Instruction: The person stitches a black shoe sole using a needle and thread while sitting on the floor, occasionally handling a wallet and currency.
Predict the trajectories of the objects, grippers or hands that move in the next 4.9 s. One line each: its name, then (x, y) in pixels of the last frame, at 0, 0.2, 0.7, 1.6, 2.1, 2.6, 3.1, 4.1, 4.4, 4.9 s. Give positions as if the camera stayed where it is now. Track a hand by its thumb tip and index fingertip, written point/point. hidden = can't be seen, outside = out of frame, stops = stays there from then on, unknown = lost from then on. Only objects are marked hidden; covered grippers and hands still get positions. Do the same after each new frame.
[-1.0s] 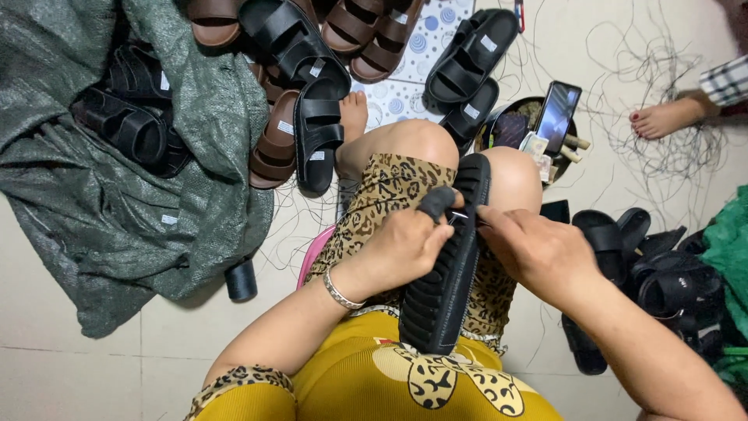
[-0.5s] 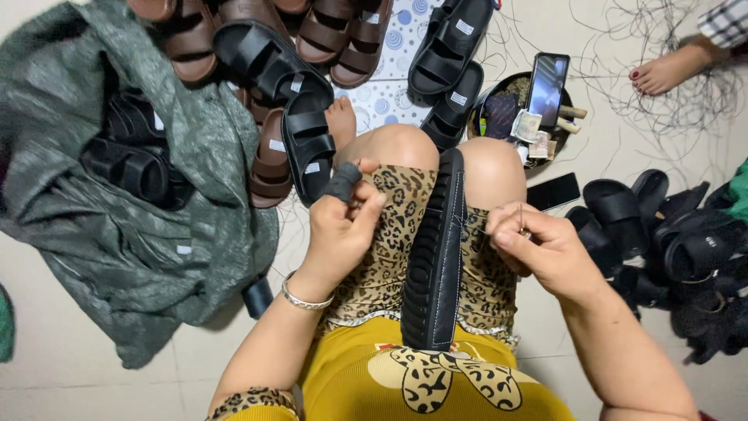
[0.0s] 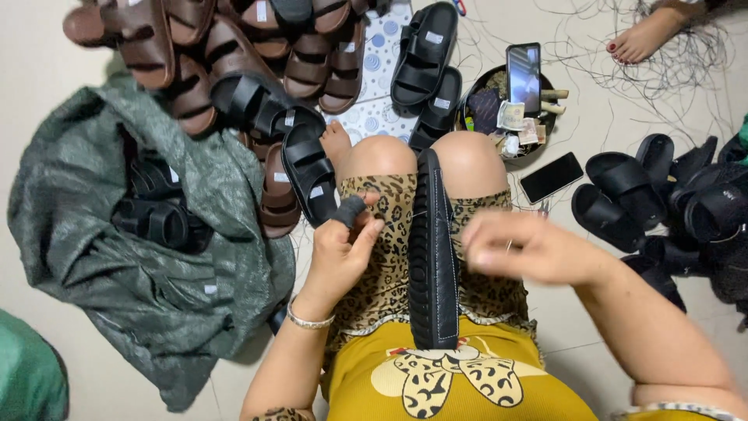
black sandal with white-stitched sole: (432, 249) (432, 249) (432, 249) (432, 249) (432, 249) (434, 238) (438, 229) (441, 218) stops
stitching awl needle: (510, 246) (477, 228) hidden hidden hidden hidden hidden (452, 203) (474, 209) (493, 215)
thin sewing thread: (449, 219) (457, 223) (469, 218) (466, 216) (455, 217) (446, 232) (458, 221) (457, 210) (457, 207) (464, 209)
left hand: (378, 221)/(375, 196) (378, 226)/(375, 202) (281, 211)/(278, 193) (422, 263)/(395, 284) (408, 324)/(401, 280) (445, 324)/(413, 274) (318, 201)/(295, 170) (450, 228)/(442, 149) (411, 217)/(414, 216) (408, 205)/(418, 177)
right hand: (476, 247)/(472, 255) (487, 233)/(479, 222) unknown

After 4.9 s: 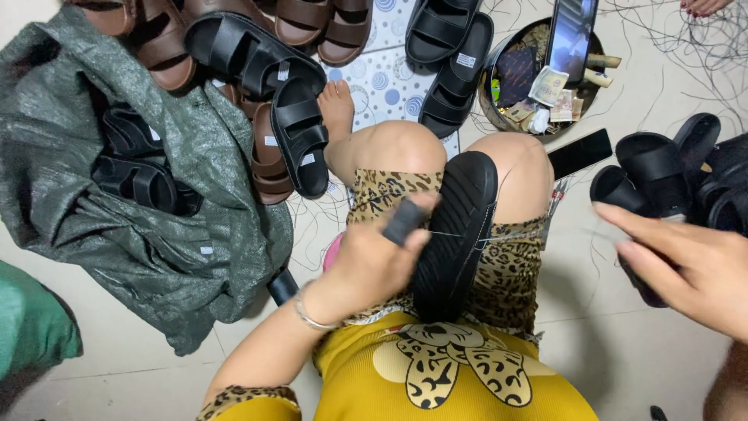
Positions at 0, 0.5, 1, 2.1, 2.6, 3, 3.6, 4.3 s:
stitching awl needle: (520, 256) (544, 267) (505, 270) hidden (492, 242) hidden hidden (488, 241)
thin sewing thread: (485, 239) (487, 252) (494, 261) (481, 274) (495, 246) (506, 238) (533, 230) (472, 233)
left hand: (422, 238)/(437, 205) (427, 241)/(409, 232) (466, 266)/(458, 258) (576, 244)/(569, 235) (494, 159)/(497, 149) (427, 295)/(401, 303) (459, 31)/(473, 28) (456, 235)/(464, 172)
right hand: (612, 264)/(588, 228) (514, 265)/(509, 262) (501, 294)/(496, 290) (495, 302)/(488, 293) (503, 253)/(503, 245) outside (555, 287)/(530, 296) (526, 263)/(498, 233)

